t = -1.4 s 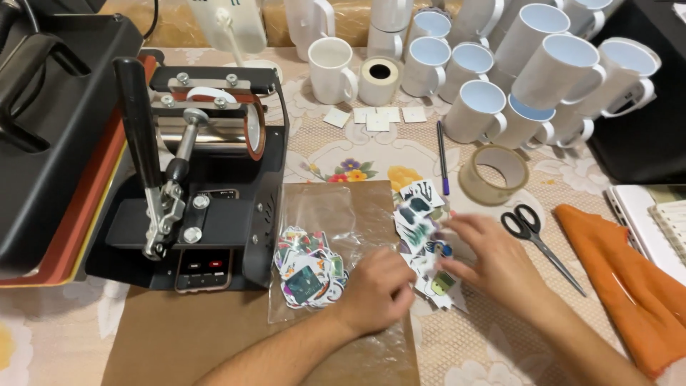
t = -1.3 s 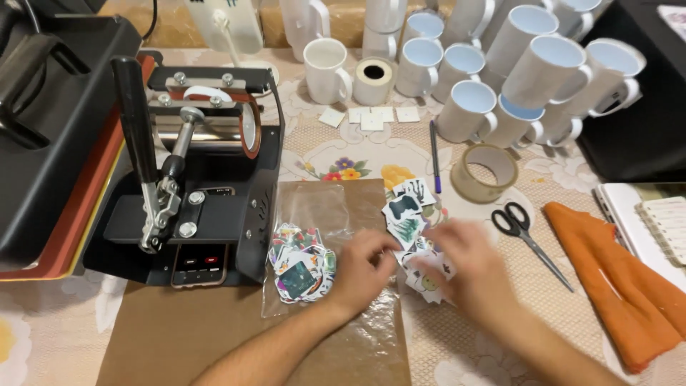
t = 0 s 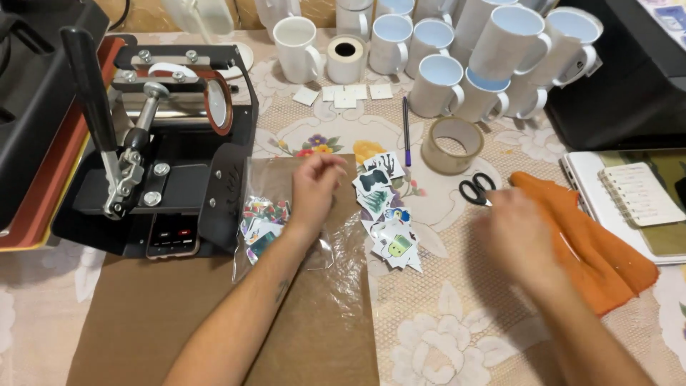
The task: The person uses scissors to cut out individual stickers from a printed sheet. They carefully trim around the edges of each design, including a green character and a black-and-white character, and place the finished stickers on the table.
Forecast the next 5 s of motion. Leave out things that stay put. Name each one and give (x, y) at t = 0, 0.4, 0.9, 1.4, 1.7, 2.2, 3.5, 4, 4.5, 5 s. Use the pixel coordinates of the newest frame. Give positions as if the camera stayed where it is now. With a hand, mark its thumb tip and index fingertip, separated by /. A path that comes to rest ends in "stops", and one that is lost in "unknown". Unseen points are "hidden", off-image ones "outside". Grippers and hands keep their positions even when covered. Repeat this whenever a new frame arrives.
black-handled scissors: (485, 198) (491, 206) (421, 292) (412, 262) (488, 219) (467, 228) (458, 229) (456, 244) (447, 214) (396, 260)
green tea-bag character sticker: (399, 247) (399, 247) (399, 247) (399, 247) (399, 247) (398, 235) (387, 225) (370, 233) (390, 222) (373, 231)
left hand: (338, 170)/(344, 164) (371, 259)/(384, 246) (400, 304)/(401, 295) (408, 317)/(405, 268) (392, 250)/(396, 232) (396, 250)/(399, 220) (389, 234)/(379, 221) (376, 225)/(384, 229) (393, 225)/(384, 238) (377, 232)/(368, 245)
right hand: (481, 224)/(491, 204) (505, 225)/(509, 229) (448, 292)/(455, 283) (401, 279)/(382, 269) (487, 214)/(468, 217) (448, 233)/(449, 215) (450, 274)/(442, 211) (427, 269)/(429, 248) (408, 222)/(424, 213) (361, 284)/(380, 283)

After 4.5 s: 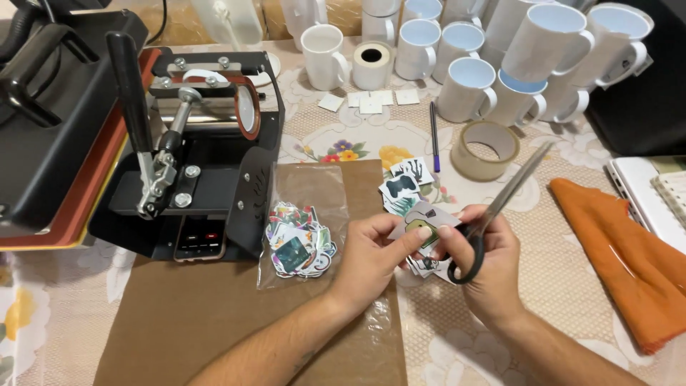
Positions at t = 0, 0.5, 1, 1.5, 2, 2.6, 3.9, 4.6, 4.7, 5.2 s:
black-handled scissors: (485, 222) (429, 269) (432, 267) (431, 265) (436, 264) (440, 269) (442, 300) (431, 301) stops
green tea-bag character sticker: (422, 229) (405, 236) (413, 240) (411, 238) (416, 240) (419, 245) (416, 267) (407, 272) stops
left hand: (427, 232)/(417, 245) (412, 238)/(402, 251) (416, 241)/(417, 243) (415, 237)/(418, 238) (420, 241)/(417, 246) (425, 245)/(425, 248) (423, 272)/(397, 277) (417, 280)/(372, 265) (417, 279)/(370, 263) (420, 283)/(385, 277)
right hand: (442, 229)/(459, 220) (393, 294)/(412, 293) (400, 284)/(411, 283) (398, 280)/(411, 283) (404, 278)/(411, 278) (409, 282)/(407, 266) (416, 324)/(427, 328) (410, 333)/(421, 335) stops

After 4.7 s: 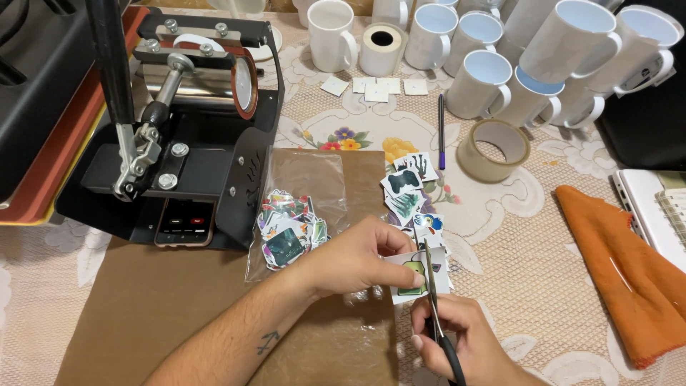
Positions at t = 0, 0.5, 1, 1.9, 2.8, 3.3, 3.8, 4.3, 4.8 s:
black-handled scissors: (433, 306) (435, 306) (434, 304) (435, 306) (440, 303) (445, 301) (446, 298) stops
green tea-bag character sticker: (416, 277) (417, 279) (418, 278) (416, 282) (421, 283) (427, 281) (430, 280) (435, 282) (438, 282)
left hand: (424, 283)/(375, 263) (426, 288)/(390, 279) (425, 286)/(390, 279) (424, 268)/(415, 273) (427, 267)/(417, 273) (426, 268)/(417, 270) (425, 269)/(417, 272) (427, 274)/(420, 277) (429, 276)/(402, 283)
right hand: (411, 336)/(420, 338) (411, 336)/(421, 338) (411, 337)/(420, 339) (411, 335)/(419, 337) (415, 331)/(421, 334) (417, 326)/(422, 332) (420, 324)/(423, 326) (421, 319)/(428, 325) (421, 317)/(429, 321)

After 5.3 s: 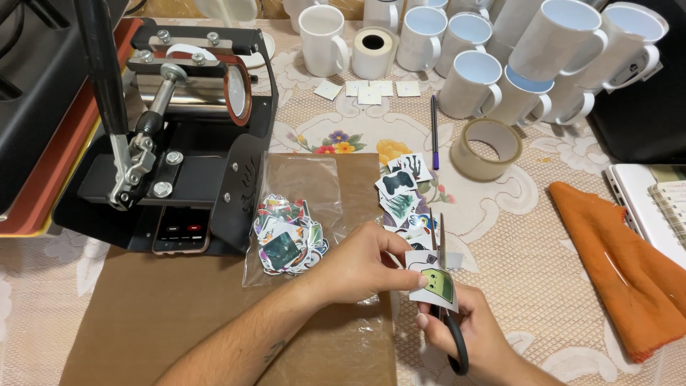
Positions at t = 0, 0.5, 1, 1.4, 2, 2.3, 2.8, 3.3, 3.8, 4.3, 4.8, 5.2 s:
black-handled scissors: (444, 298) (443, 300) (443, 299) (444, 299) (447, 294) (445, 289) (428, 293) (441, 295) (449, 290) (447, 286) (448, 286) (443, 290)
green tea-bag character sticker: (434, 282) (437, 282) (437, 281) (434, 279) (430, 287) (428, 290) (408, 303) (418, 288) (423, 275) (422, 275) (422, 275) (408, 269)
left hand: (425, 281)/(412, 286) (429, 288)/(414, 292) (429, 285)/(404, 288) (423, 278)/(391, 281) (420, 280)/(401, 281) (420, 284)/(404, 282) (400, 293)/(386, 286) (427, 283)/(416, 266) (434, 260)/(430, 271) (434, 262)/(432, 261) (434, 261)/(430, 267) (427, 263)/(420, 263)
right hand: (416, 313)/(424, 319) (416, 313)/(435, 326) (417, 312)/(430, 325) (418, 311)/(426, 321) (419, 313)/(422, 316) (418, 317)/(428, 320) (414, 335)/(411, 332) (416, 322)/(428, 329) (420, 313)/(428, 320) (418, 309)/(423, 303) (422, 310)/(434, 317) (418, 320)/(432, 326)

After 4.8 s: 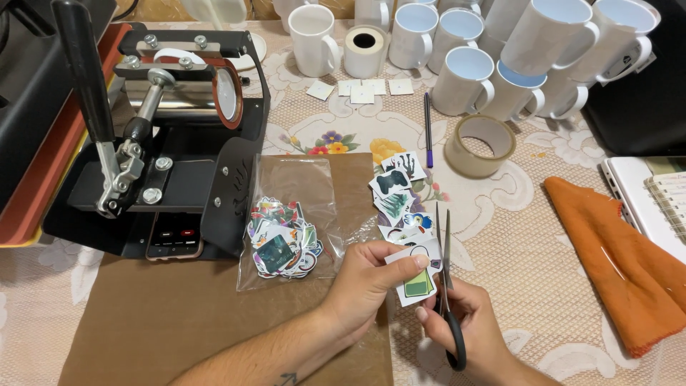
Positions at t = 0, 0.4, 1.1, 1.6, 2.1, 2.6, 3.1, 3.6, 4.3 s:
black-handled scissors: (443, 284) (437, 289) (443, 288) (437, 294) (428, 298) (428, 300) (432, 298) (435, 296) (437, 293)
green tea-bag character sticker: (415, 274) (401, 268) (410, 246) (408, 255) (403, 257) (406, 261) stops
left hand: (426, 260)/(423, 266) (419, 262)/(412, 262) (419, 245)/(420, 259) (419, 256)/(408, 267) (413, 259)/(399, 271) (415, 264)/(406, 275) (418, 266)/(411, 275) (419, 265)/(411, 274) (419, 268)/(418, 270)
right hand: (417, 309)/(430, 316) (413, 320)/(427, 325) (419, 316)/(430, 323) (413, 322)/(424, 325) (406, 330)/(421, 335) (407, 331)/(421, 335) (409, 328)/(422, 332) (411, 325)/(425, 331) (413, 323)/(428, 330)

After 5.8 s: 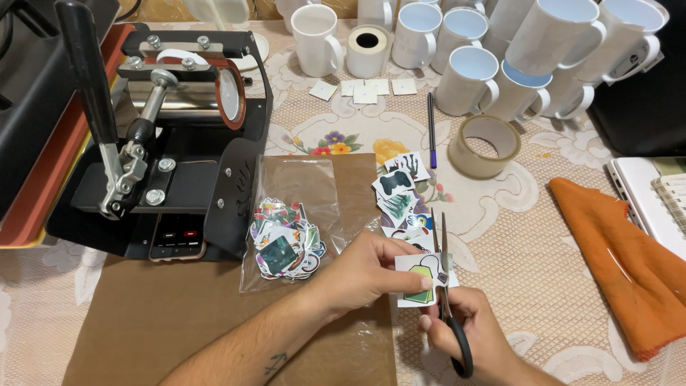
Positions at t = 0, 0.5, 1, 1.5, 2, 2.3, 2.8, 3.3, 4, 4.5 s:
black-handled scissors: (445, 292) (445, 289) (444, 288) (443, 288) (441, 290) (448, 288) (447, 292) (446, 293) (460, 301) (525, 255)
green tea-bag character sticker: (419, 280) (415, 271) (413, 261) (408, 253) (404, 245) (414, 244) (415, 261) (413, 256) (408, 249) (419, 235)
left hand: (433, 285)/(432, 288) (426, 277)/(427, 273) (422, 268)/(419, 269) (417, 259)/(418, 255) (413, 251)/(417, 246) (432, 261)/(432, 252) (432, 269)/(433, 264) (431, 267)/(429, 262) (424, 259)/(422, 250) (422, 248)/(422, 259)
right hand: (420, 315)/(438, 327) (420, 315)/(434, 326) (419, 314)/(434, 325) (418, 314)/(431, 325) (415, 317)/(432, 328) (420, 314)/(435, 328) (421, 320)/(434, 327) (419, 321)/(436, 328) (429, 322)/(442, 332) (510, 257)/(510, 236)

